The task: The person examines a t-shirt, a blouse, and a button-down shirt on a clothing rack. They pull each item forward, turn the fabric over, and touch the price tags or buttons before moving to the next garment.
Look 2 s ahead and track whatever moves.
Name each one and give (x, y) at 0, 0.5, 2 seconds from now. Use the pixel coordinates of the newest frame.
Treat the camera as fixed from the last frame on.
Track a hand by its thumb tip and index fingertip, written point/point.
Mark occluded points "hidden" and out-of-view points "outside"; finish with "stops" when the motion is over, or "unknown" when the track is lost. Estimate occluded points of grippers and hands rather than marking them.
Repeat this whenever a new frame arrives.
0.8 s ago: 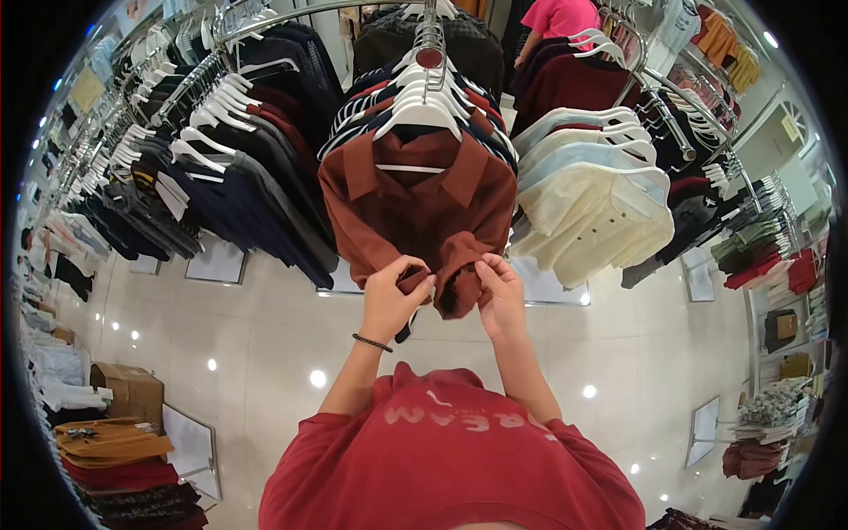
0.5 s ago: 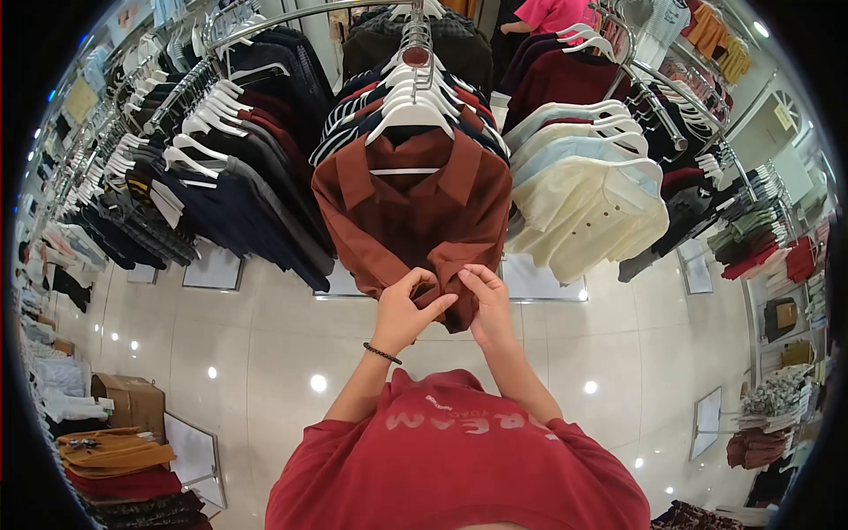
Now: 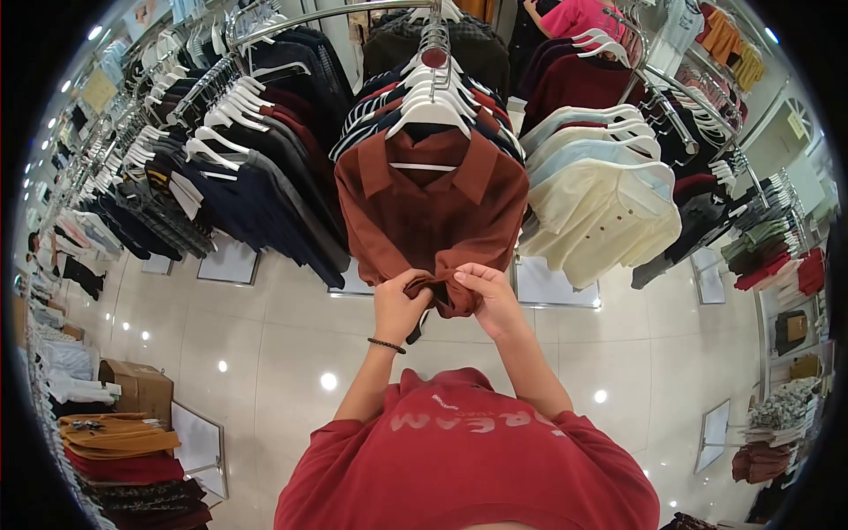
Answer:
left hand: (425, 285)/(426, 276) (391, 269)/(409, 268) (412, 292)/(409, 289)
right hand: (463, 268)/(458, 273) (477, 241)/(460, 246) (440, 319)/(448, 325)

